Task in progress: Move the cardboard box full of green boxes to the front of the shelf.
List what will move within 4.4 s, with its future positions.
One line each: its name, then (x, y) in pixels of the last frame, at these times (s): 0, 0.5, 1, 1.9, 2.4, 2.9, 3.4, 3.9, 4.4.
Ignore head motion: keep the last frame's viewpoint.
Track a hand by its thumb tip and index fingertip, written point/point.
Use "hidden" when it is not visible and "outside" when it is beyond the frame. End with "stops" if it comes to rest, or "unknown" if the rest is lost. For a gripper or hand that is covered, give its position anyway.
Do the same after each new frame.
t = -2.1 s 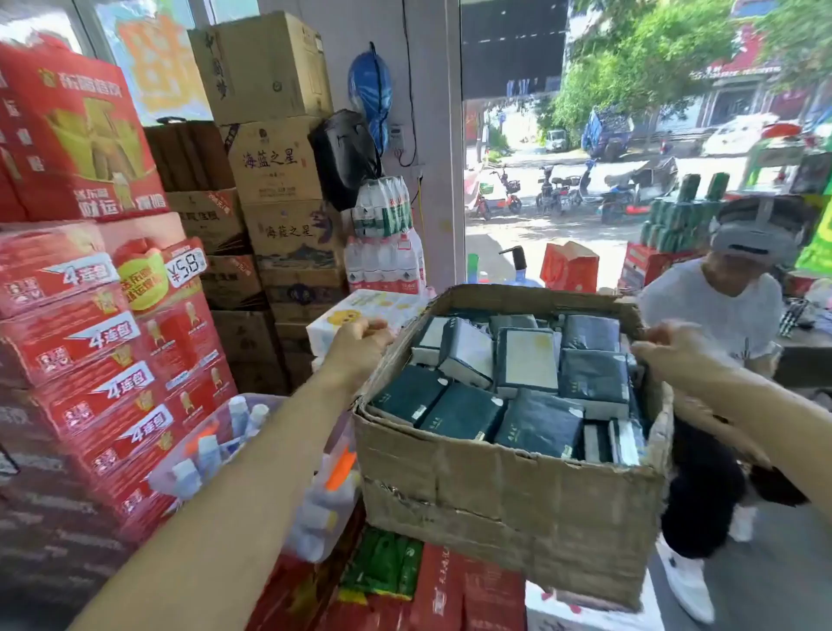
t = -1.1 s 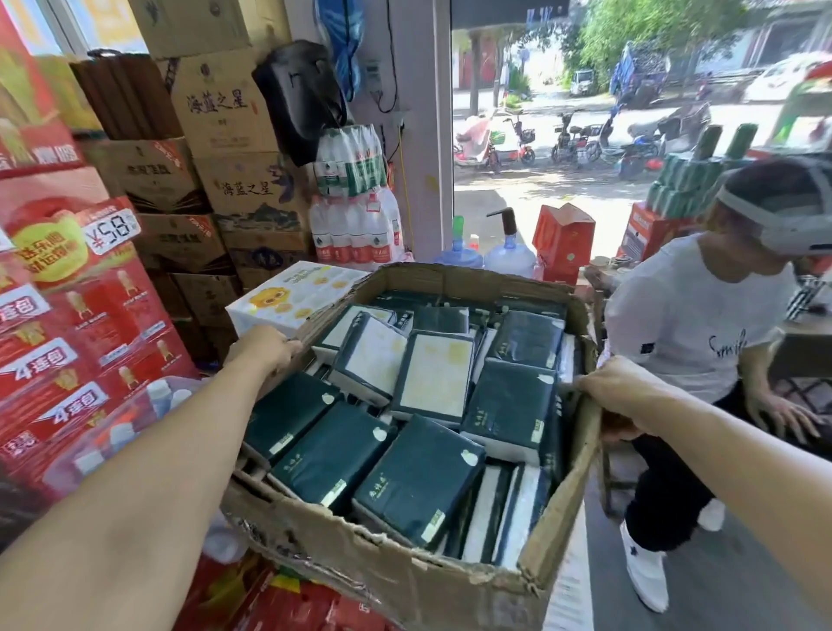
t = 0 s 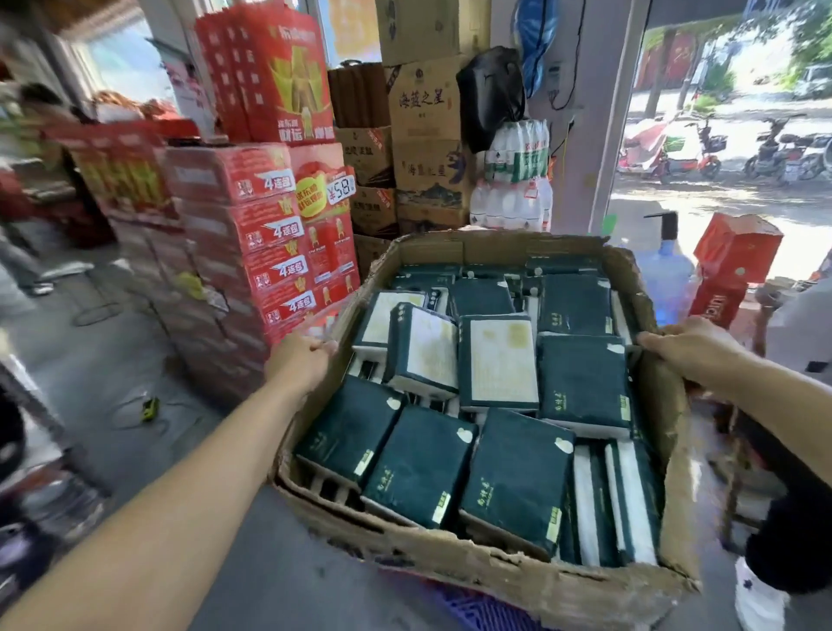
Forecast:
open cardboard box of green packs: (491, 410) (280, 530) (90, 590) outside outside outside hidden hidden hidden
left hand: (332, 338)/(324, 344) (43, 520)/(50, 538) outside outside unknown
right hand: (640, 340)/(656, 371) (407, 413)/(419, 437) (212, 433)/(227, 451) outside outside outside outside outside outside

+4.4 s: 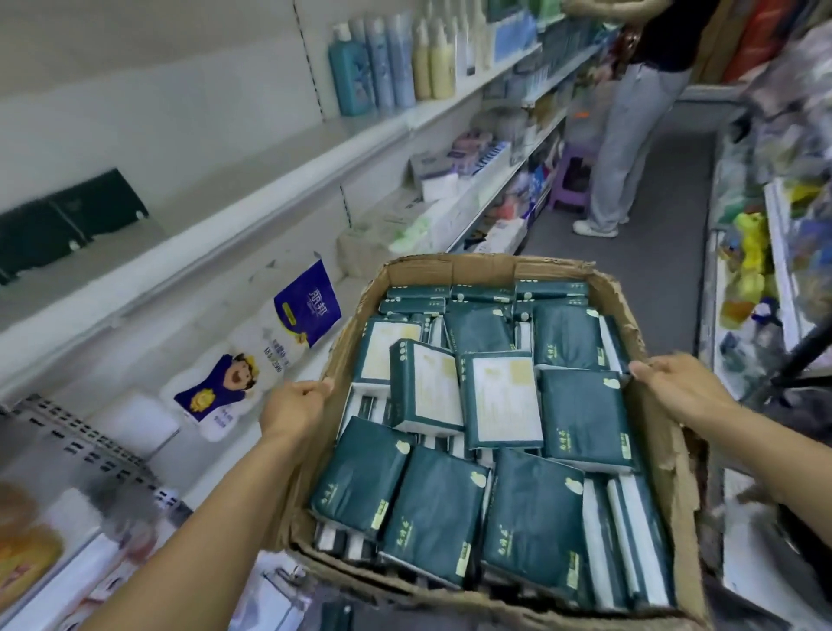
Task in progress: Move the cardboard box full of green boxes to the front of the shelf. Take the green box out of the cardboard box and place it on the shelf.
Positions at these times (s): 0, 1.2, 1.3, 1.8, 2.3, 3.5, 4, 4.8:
open cardboard box of green packs: (491, 436) (492, 324) (491, 328) (488, 329) (494, 324) (454, 298) stops
green tissue pack: (503, 399) (503, 399) (503, 399) (503, 399) (503, 399) (463, 185) (418, 174) (307, 146)
left hand: (330, 378)/(331, 391) (409, 209)/(407, 219) (411, 212)/(407, 221) (411, 214)/(412, 220) (414, 212)/(406, 216) (416, 198)/(421, 204) (401, 177)/(398, 180) (254, 165)/(241, 157)
right hand: (633, 362)/(642, 391) (567, 220)/(571, 239) (564, 223)/(566, 238) (562, 225)/(564, 241) (564, 213)/(578, 213) (470, 190)/(472, 171) (462, 182)/(440, 156) (323, 143)/(326, 133)

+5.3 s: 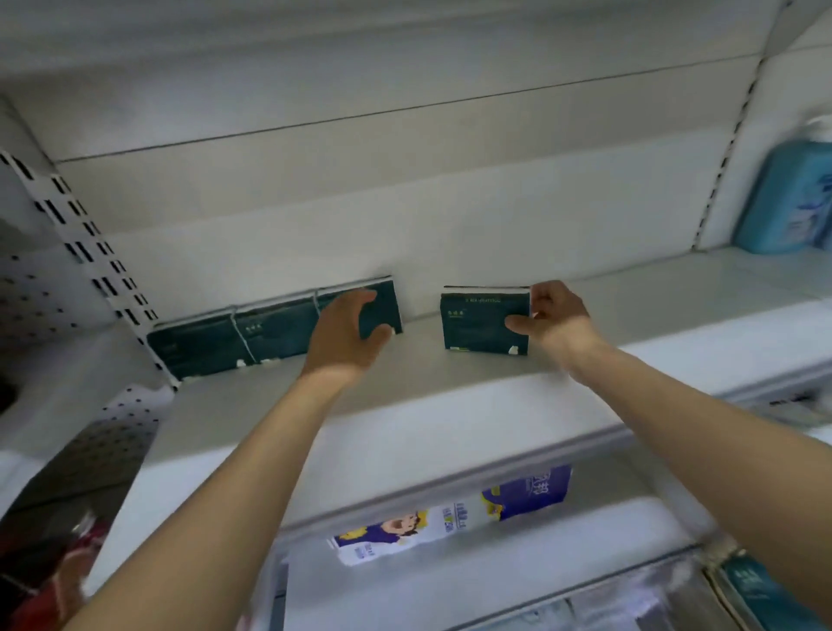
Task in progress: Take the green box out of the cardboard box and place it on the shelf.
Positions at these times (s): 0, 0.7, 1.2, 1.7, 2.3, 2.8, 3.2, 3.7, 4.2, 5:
green tissue pack: (485, 320) (432, 294) stops
green tissue pack: (761, 582) (761, 582) (761, 582) (761, 582) (773, 587) (755, 588) (789, 576) (730, 383) (553, 296) (501, 280)
left hand: (387, 322)/(373, 292) (377, 323)/(369, 277) (377, 317)/(368, 274) (561, 368)/(566, 344) (768, 620)/(760, 600) (758, 618)/(714, 582) (756, 593)/(719, 562) (637, 417)/(647, 393) (477, 309)/(458, 279) (456, 301)/(440, 258)
right hand: (508, 320)/(528, 301) (450, 290)/(465, 270) (459, 289)/(488, 262) (642, 360)/(634, 358) outside (792, 622)/outside outside (787, 396)/(777, 373) (576, 297)/(586, 283) (520, 279)/(531, 263)

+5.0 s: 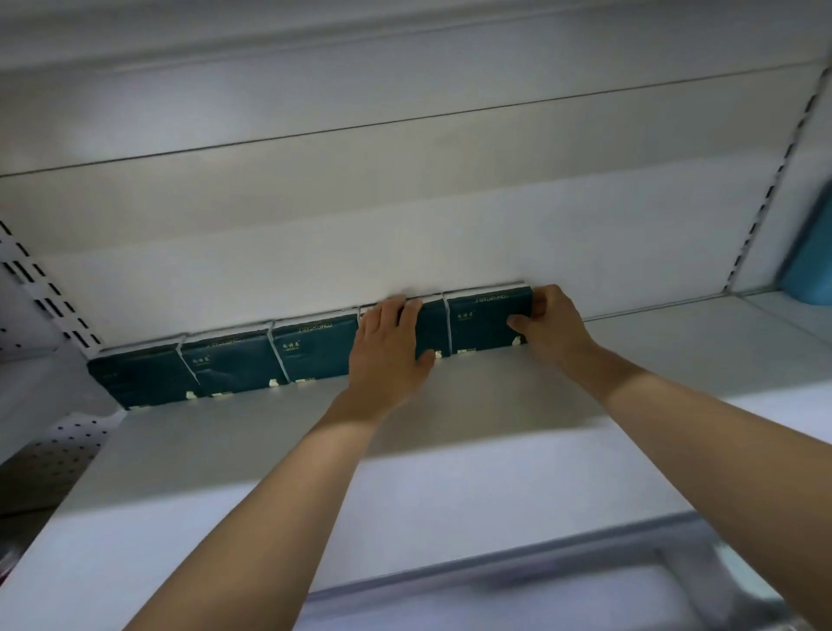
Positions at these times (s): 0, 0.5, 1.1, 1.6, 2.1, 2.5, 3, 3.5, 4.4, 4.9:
green tissue pack: outside outside outside outside outside (814, 474) (624, 330) (573, 304) stops
left hand: (430, 344)/(416, 292) (630, 446)/(643, 421) outside outside outside (713, 576)/(697, 521) (551, 342)/(535, 294) (533, 327)/(517, 276) (761, 535)/(746, 471) outside
right hand: (511, 320)/(526, 301) (668, 414)/(657, 409) outside outside outside outside (662, 328)/(668, 305) (603, 306)/(607, 286) (830, 473)/(812, 460) outside

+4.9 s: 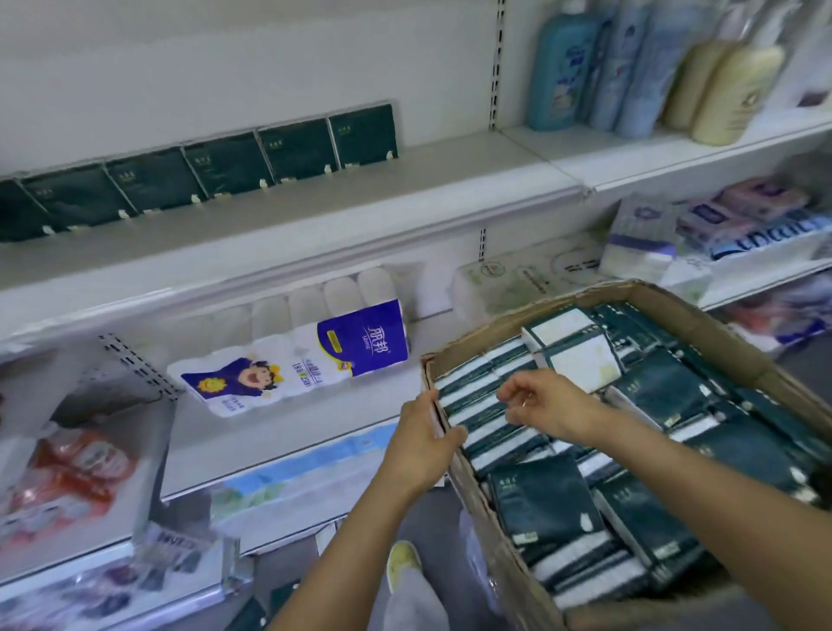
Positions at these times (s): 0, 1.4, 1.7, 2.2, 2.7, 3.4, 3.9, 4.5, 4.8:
green tissue pack: (543, 500) (484, 155) (451, 146) (433, 126) (424, 124) stops
green tissue pack: (581, 360) (581, 360) (581, 360) (581, 360) (581, 360) (581, 360) (582, 369) (558, 327) (548, 280)
left hand: (464, 426)/(445, 391) (422, 240)/(427, 215) (393, 154)/(394, 133) (380, 148)/(368, 100) (376, 140)/(364, 94) (489, 345)/(470, 310) (510, 388)/(498, 373) (526, 308)/(527, 324) (530, 295)/(497, 275)
right hand: (506, 419)/(502, 406) (503, 159)/(515, 136) (468, 138)/(478, 112) (453, 120)/(447, 101) (442, 131)/(455, 81) (565, 321)/(556, 311) (605, 364)/(587, 311) (590, 336)/(576, 298) (598, 253)/(589, 226)

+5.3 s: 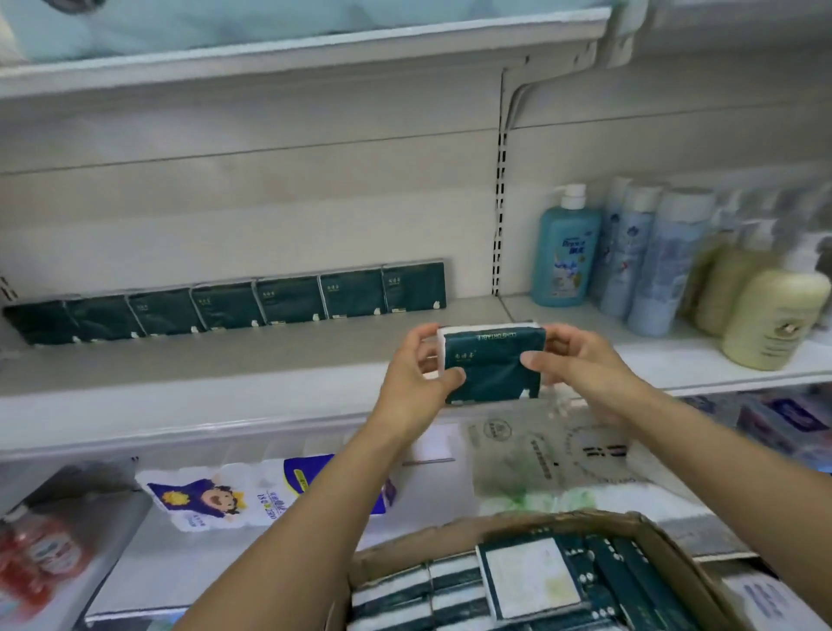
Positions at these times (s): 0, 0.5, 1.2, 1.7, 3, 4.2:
green tissue pack: (491, 364) (490, 293) (477, 280) stops
green tissue pack: (530, 576) (530, 576) (530, 576) (530, 576) (488, 558) (66, 461)
left hand: (461, 372)/(444, 327) (438, 296)/(427, 261) (431, 295)/(419, 259) (434, 295)/(422, 268) (395, 569)/(406, 556) outside
right hand: (522, 360)/(521, 341) (512, 291)/(515, 283) (494, 286)/(500, 273) (490, 309)/(486, 290) (502, 560)/(501, 542) (63, 486)/(85, 441)

